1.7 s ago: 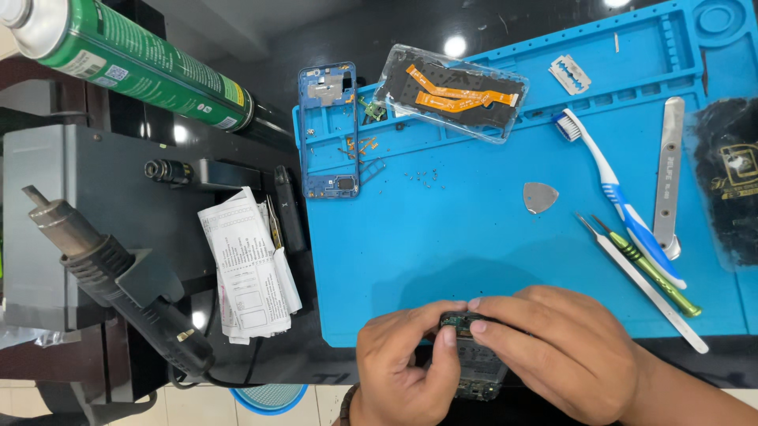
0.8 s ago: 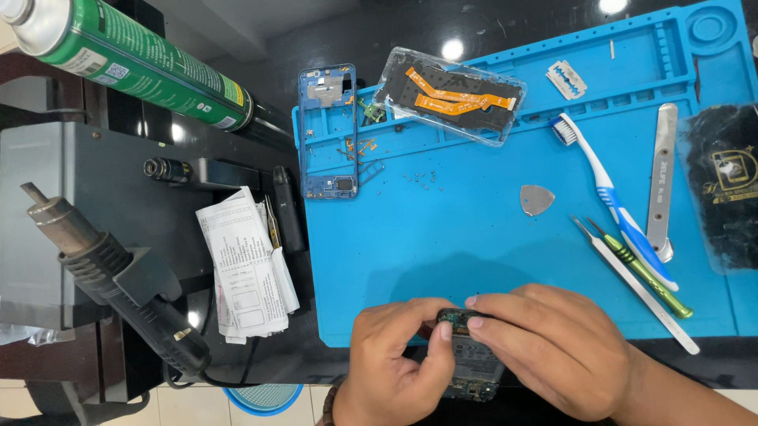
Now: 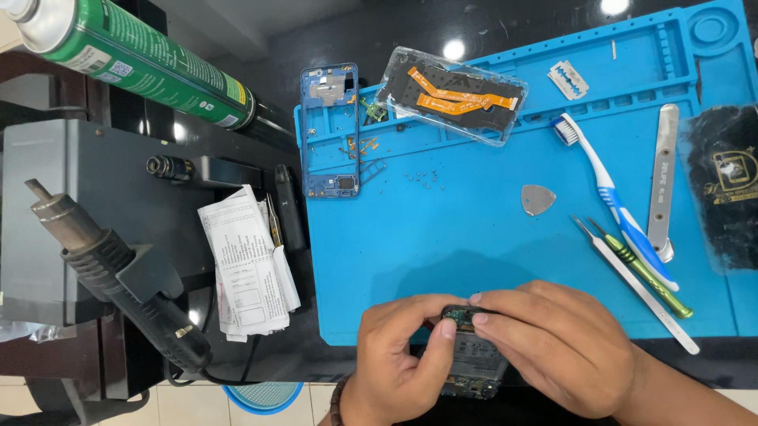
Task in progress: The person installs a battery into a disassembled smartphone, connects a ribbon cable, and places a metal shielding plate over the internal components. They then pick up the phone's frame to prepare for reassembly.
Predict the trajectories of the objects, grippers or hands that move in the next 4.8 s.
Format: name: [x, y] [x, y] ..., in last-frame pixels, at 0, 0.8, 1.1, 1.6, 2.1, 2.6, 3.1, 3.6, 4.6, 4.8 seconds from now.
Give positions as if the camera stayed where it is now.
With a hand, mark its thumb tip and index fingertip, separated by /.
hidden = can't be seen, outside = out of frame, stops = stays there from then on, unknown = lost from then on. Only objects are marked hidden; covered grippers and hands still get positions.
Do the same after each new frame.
opened smartphone with exposed battery: [476, 354] [472, 358] [470, 361] [469, 365] [469, 368] [467, 368] [466, 370] [465, 369] [475, 358] [477, 359]
left hand: [449, 318]/[465, 301] [449, 324]/[465, 309] [450, 328]/[467, 312] [447, 332]/[468, 325] [448, 342]/[466, 326] [445, 342]/[467, 327] [445, 342]/[464, 327] [446, 342]/[463, 328] [452, 318]/[463, 313] [452, 313]/[461, 315]
right hand: [489, 339]/[479, 315] [488, 343]/[464, 326] [484, 350]/[461, 319] [493, 354]/[469, 330] [484, 353]/[475, 318] [490, 352]/[463, 345] [490, 354]/[464, 347] [497, 364]/[463, 349] [495, 344]/[475, 322] [491, 340]/[473, 319]

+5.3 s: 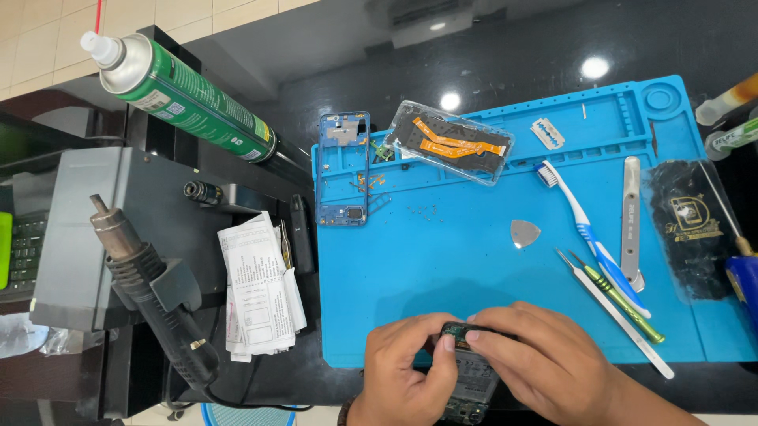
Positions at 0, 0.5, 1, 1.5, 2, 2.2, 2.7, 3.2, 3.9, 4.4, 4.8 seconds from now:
left hand: [452, 336]/[465, 328] [453, 333]/[466, 334] [456, 331]/[471, 322] [453, 331]/[467, 324] [455, 330]/[463, 332] [452, 330]/[468, 322] [454, 332]/[469, 315] [449, 329]/[467, 321] [448, 332]/[464, 330] [447, 334]/[461, 337] [442, 337]/[454, 346]
right hand: [483, 352]/[471, 334] [485, 352]/[474, 332] [485, 348]/[480, 329] [482, 347]/[479, 327] [483, 346]/[478, 329] [480, 346]/[478, 327] [481, 345]/[477, 328] [487, 348]/[472, 330] [492, 349]/[464, 336] [477, 360]/[455, 335] [476, 366]/[460, 326]

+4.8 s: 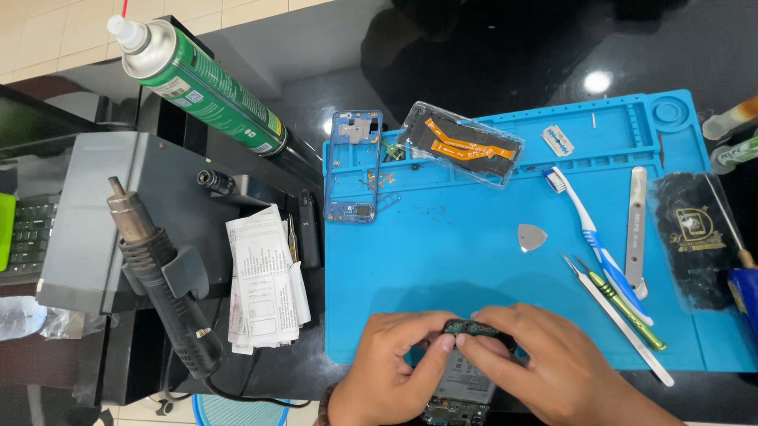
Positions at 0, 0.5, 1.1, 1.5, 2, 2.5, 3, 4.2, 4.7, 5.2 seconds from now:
opened smartphone with exposed battery: [467, 374] [475, 372] [479, 370] [478, 366] [479, 361] [479, 275] [485, 264] [485, 273] stops
left hand: [453, 331]/[463, 341] [458, 329]/[458, 342] [461, 327]/[470, 328] [462, 325]/[476, 323] [466, 315]/[471, 328] [463, 216]/[481, 222] [469, 216]/[485, 218] [470, 224]/[484, 229] [469, 227]/[483, 234] [469, 227]/[483, 237]
right hand: [481, 364]/[466, 324] [500, 355]/[473, 331] [493, 346]/[481, 326] [488, 343]/[487, 323] [490, 330]/[487, 308] [497, 221]/[490, 191] [496, 220]/[484, 206] [497, 234]/[486, 211] stops

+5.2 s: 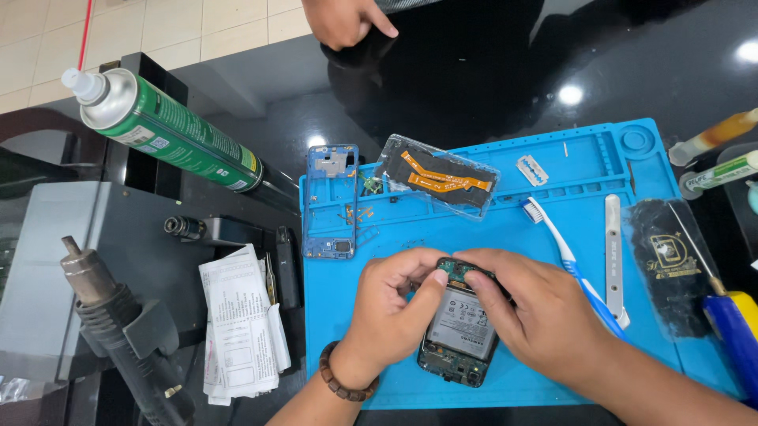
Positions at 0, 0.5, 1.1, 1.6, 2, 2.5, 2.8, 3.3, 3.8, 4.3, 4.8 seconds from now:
right hand: [472, 283]/[461, 256] [472, 286]/[459, 256] [480, 285]/[455, 276] [480, 284]/[448, 279] [475, 285]/[459, 276] [477, 289]/[461, 277] [478, 289]/[461, 277] [475, 291]/[460, 278] [473, 295]/[458, 280] stops

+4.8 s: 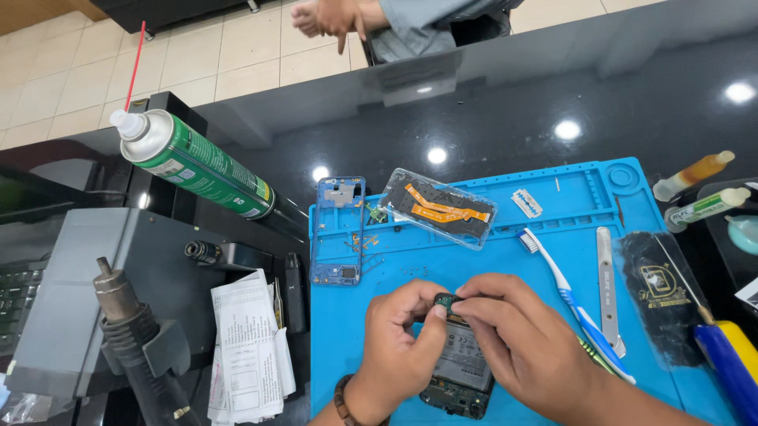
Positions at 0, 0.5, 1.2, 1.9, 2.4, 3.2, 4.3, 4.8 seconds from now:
right hand: [473, 322]/[458, 305] [470, 322]/[455, 304] [467, 322]/[453, 300] [465, 320]/[454, 298] [466, 319]/[453, 299] [471, 310]/[467, 250] [469, 318]/[459, 276] [468, 322]/[458, 279]

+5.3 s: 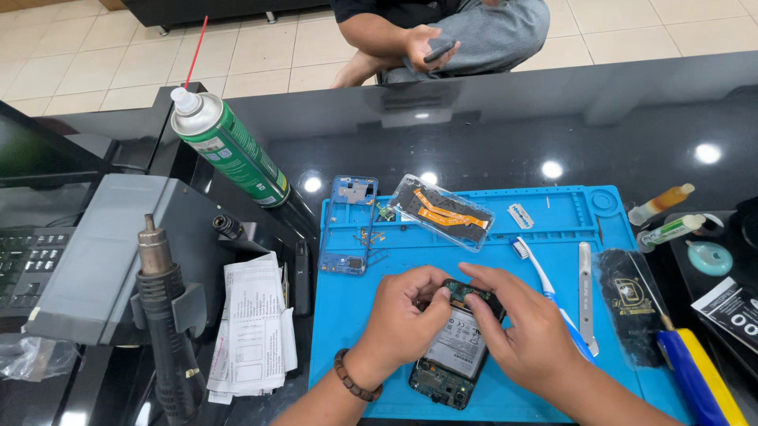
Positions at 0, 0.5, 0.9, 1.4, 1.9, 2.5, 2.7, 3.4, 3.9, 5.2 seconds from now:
opened smartphone with exposed battery: [456, 343] [455, 343] [456, 342] [460, 317] [454, 349] [449, 354] stops
orange ribbon cable: [436, 209] [436, 209] [436, 209] [436, 209] [436, 209] [436, 209] [436, 209] [434, 212] [439, 340] [464, 372]
left hand: [448, 290]/[448, 307] [449, 291]/[448, 305] [452, 286]/[461, 296] [422, 362]/[405, 293] [413, 399]/[403, 343] [409, 386]/[401, 347] [408, 385]/[400, 346] [402, 394]/[396, 357] [376, 388]/[373, 359] [424, 403]/[414, 375]
right hand: [469, 304]/[463, 268] [469, 304]/[463, 268] [472, 297]/[463, 265] [511, 293]/[494, 260] [512, 341]/[497, 312] [493, 353]/[494, 322] [493, 333]/[491, 307] [462, 219]/[464, 218] [477, 335]/[470, 340] [465, 385]/[465, 366]

